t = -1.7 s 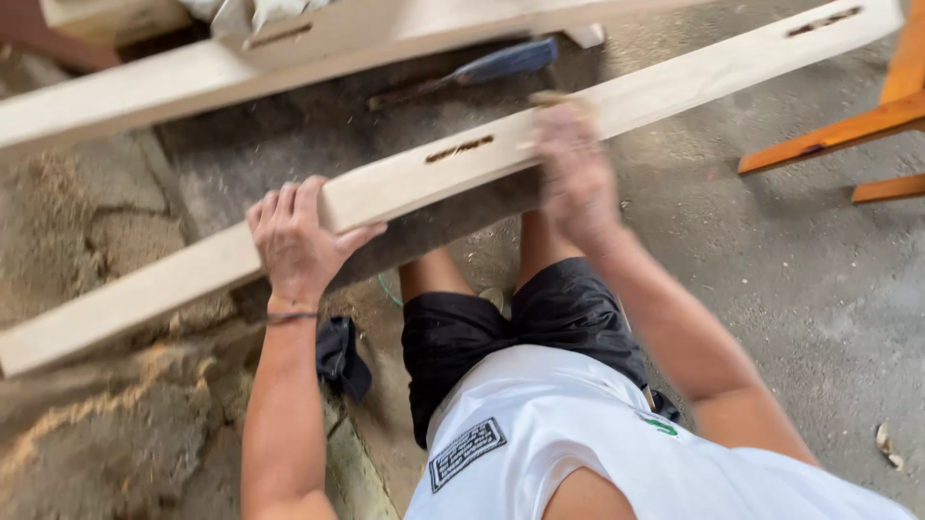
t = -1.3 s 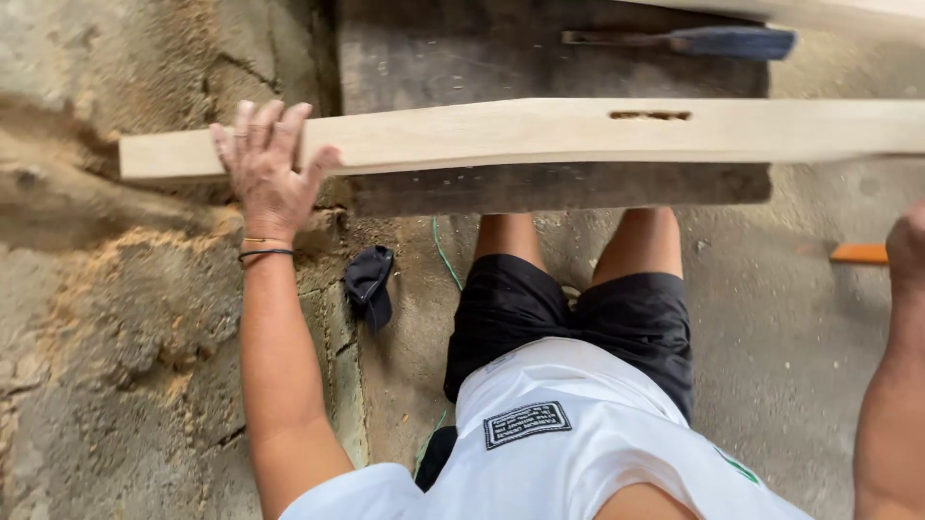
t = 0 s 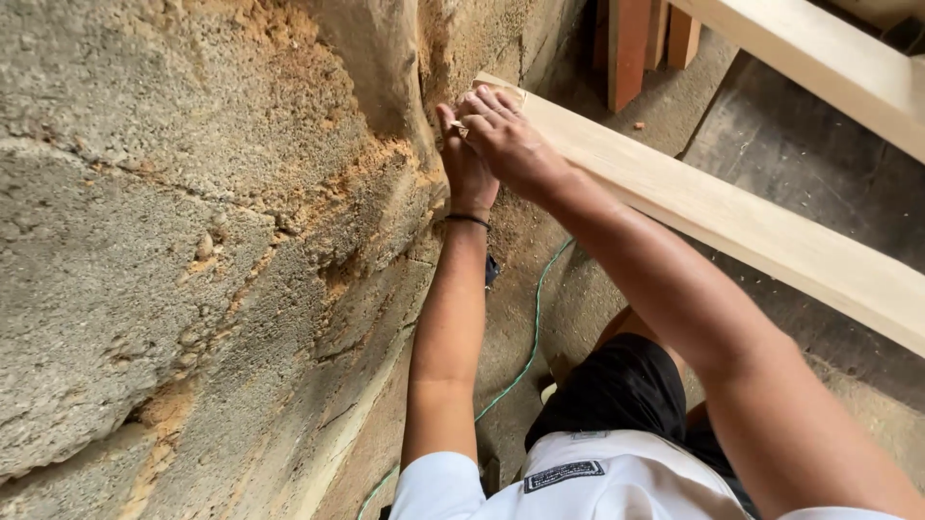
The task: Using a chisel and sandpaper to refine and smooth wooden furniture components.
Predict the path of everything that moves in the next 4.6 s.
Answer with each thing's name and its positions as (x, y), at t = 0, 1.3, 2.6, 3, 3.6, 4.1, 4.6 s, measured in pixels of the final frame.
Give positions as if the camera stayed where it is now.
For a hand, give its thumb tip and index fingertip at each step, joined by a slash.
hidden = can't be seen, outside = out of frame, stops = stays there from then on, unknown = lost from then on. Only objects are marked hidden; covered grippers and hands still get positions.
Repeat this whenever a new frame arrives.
long pale wooden chair post with mortise slots: (867, 286) (873, 298) outside outside outside outside outside
folded piece of sandpaper: (499, 95) (513, 90) (854, 236) outside outside outside outside
left hand: (461, 114)/(471, 89) (451, 120)/(476, 112) (777, 218)/(768, 179) (922, 353)/outside outside outside outside
right hand: (484, 140)/(471, 125) (482, 127)/(476, 115) (814, 278)/(822, 246) outside outside outside outside

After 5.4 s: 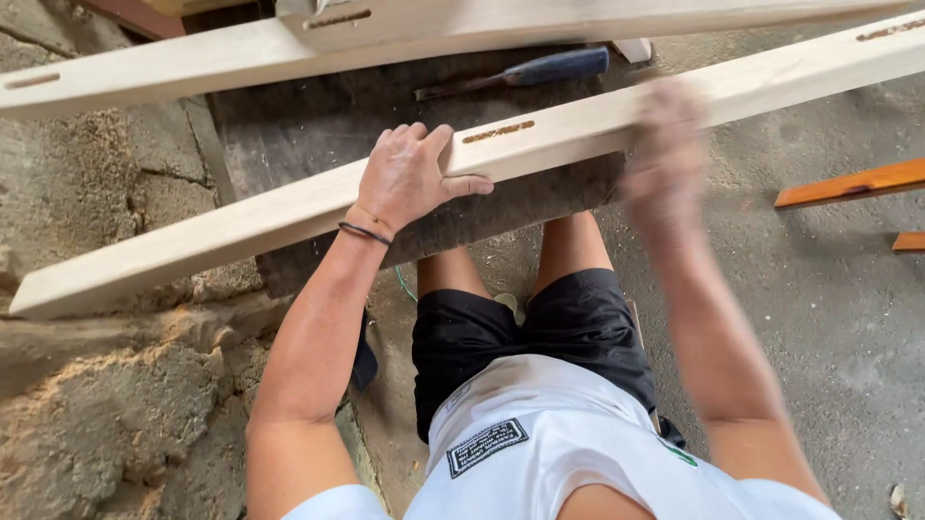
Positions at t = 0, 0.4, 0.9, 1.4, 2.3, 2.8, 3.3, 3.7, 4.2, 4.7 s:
long pale wooden chair post with mortise slots: (499, 146) (499, 161) (493, 160) (462, 155) (498, 148) (500, 147) (497, 146) (498, 149) (502, 151) (484, 157)
folded piece of sandpaper: (665, 84) (863, 35) (863, 29) (622, 91) (854, 39) (838, 48) (866, 40) (801, 56) (719, 70) (537, 127)
left hand: (491, 191)/(440, 157) (484, 190)/(422, 184) (471, 183)/(433, 175) (469, 183)/(416, 158) (473, 178)/(416, 162) (478, 176)/(421, 159) (477, 176)/(420, 157) (477, 176)/(419, 159) (474, 184)/(423, 161) (482, 185)/(429, 168)
right hand: (666, 137)/(640, 108) (856, 61)/(847, 45) (868, 44)/(856, 30) (625, 122)/(595, 109) (850, 64)/(823, 45) (821, 73)/(799, 58) (876, 63)/(843, 58) (800, 96)/(788, 82) (729, 109)/(709, 108) (573, 153)/(543, 141)

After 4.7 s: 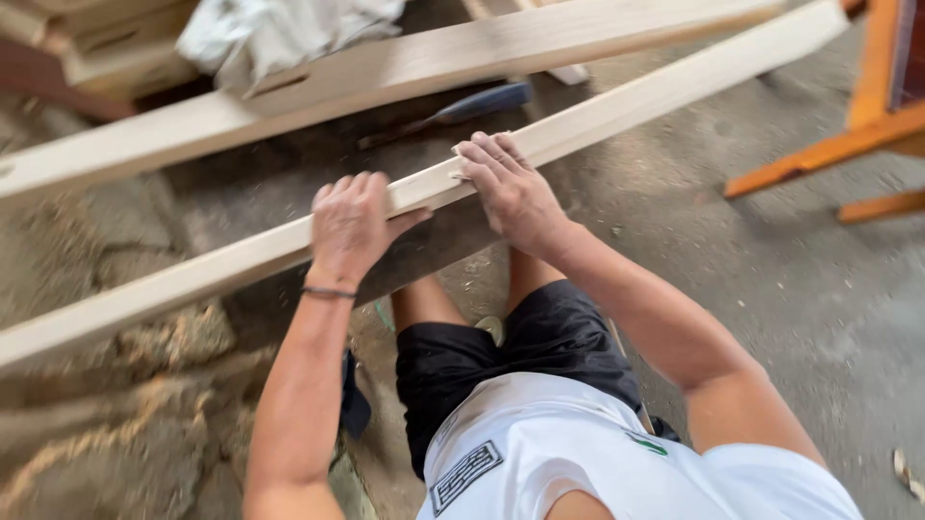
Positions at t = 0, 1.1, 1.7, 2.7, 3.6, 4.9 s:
long pale wooden chair post with mortise slots: (426, 189) (372, 217) (380, 213) (400, 207) (311, 261) (265, 283)
folded piece of sandpaper: (470, 156) (319, 230) (305, 229) (398, 187) (117, 306) outside
left hand: (428, 214)/(377, 206) (216, 308)/(146, 304) (220, 308)/(147, 304) (39, 331)/(5, 336) (57, 369)/(73, 333) (64, 371)/(91, 330)
right hand: (506, 175)/(477, 167) (366, 253)/(312, 261) (351, 260)/(307, 259) (425, 232)/(391, 220) (183, 324)/(130, 336) outside

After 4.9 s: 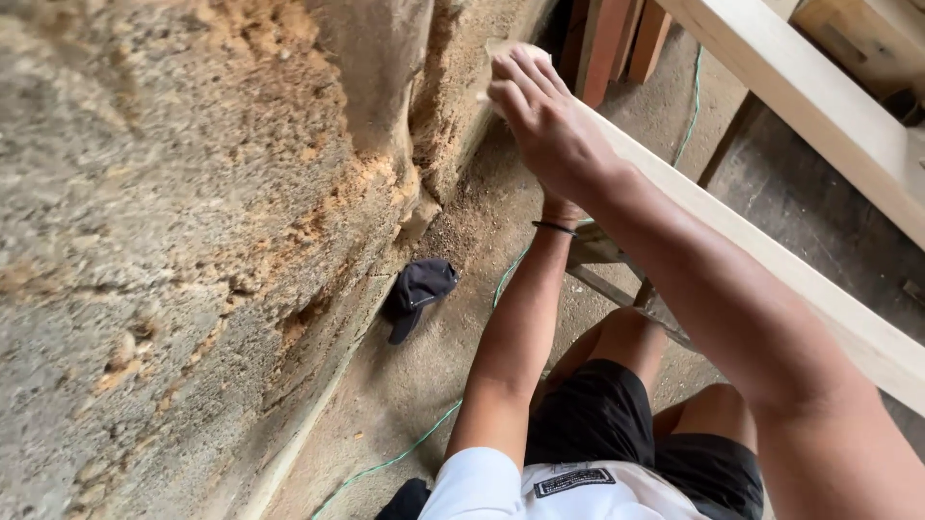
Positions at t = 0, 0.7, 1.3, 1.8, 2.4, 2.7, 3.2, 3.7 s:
long pale wooden chair post with mortise slots: (860, 339) (904, 382) (860, 367) (869, 368) outside outside outside outside
folded piece of sandpaper: (513, 58) (751, 231) (922, 334) outside outside outside outside hidden
left hand: (500, 131)/(532, 119) (511, 138)/(500, 105) (477, 113)/(439, 103) (750, 203)/(783, 202) outside outside outside unknown
right hand: (518, 109)/(497, 95) (724, 287)/(717, 239) (881, 367)/(890, 339) outside outside outside outside outside

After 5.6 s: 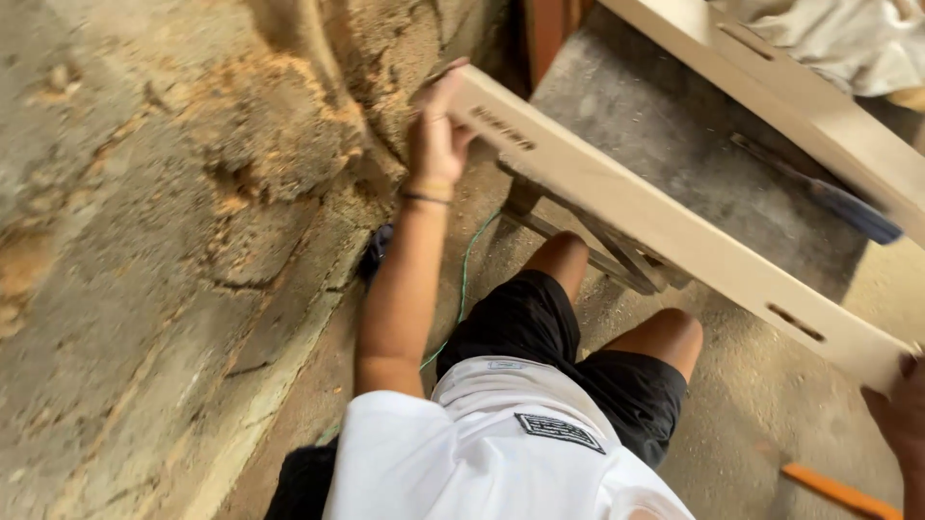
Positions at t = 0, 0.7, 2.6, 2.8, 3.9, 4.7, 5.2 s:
long pale wooden chair post with mortise slots: (802, 315) (636, 180) (748, 153) (761, 136) (636, 150) (435, 154) (415, 152)
folded piece of sandpaper: hidden (758, 97) hidden (754, 62) (582, 81) hidden hidden
blue-handled chisel: (818, 189) (818, 189) (818, 189) (811, 211) (772, 327) (383, 245) (377, 240)
left hand: (458, 79)/(464, 65) (345, 294)/(353, 292) (380, 103)/(390, 116) (376, 114)/(392, 129) (348, 161)/(359, 141) (345, 197)/(349, 152) (352, 210)/(351, 153)
right hand: (870, 387)/(914, 345) (809, 112)/(763, 68) unknown

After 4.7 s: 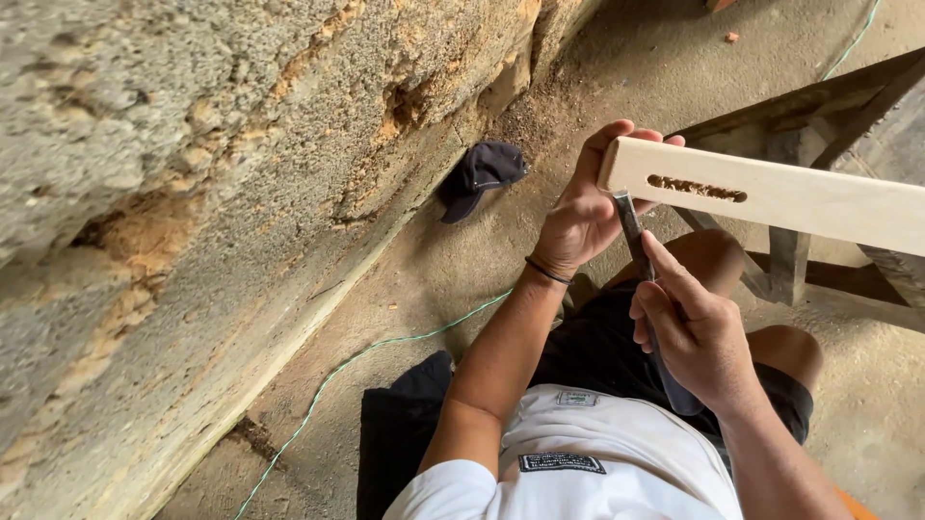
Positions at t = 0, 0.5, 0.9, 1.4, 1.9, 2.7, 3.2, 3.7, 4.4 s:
long pale wooden chair post with mortise slots: (853, 207) (809, 190) (801, 191) (826, 193) (839, 204) (830, 209) (835, 210) (851, 209) (844, 210)
blue-handled chisel: (653, 296) (644, 285) (642, 280) (643, 285) (632, 287) (629, 279) (627, 280) (637, 277) (628, 306)
left hand: (609, 205)/(629, 128) (615, 228)/(622, 126) (612, 213)/(617, 133) (617, 223)/(625, 132) (615, 218)/(622, 134) (616, 208)/(625, 139) (617, 204)/(625, 143) (603, 182)/(619, 124) (611, 223)/(627, 136)
right hand: (646, 294)/(645, 236) (637, 285)/(633, 230) (635, 276)/(629, 222) (639, 287)/(632, 228) (631, 288)/(624, 223) (627, 280)/(625, 210) (625, 275)/(625, 212) (635, 266)/(634, 214) (623, 272)/(615, 206)

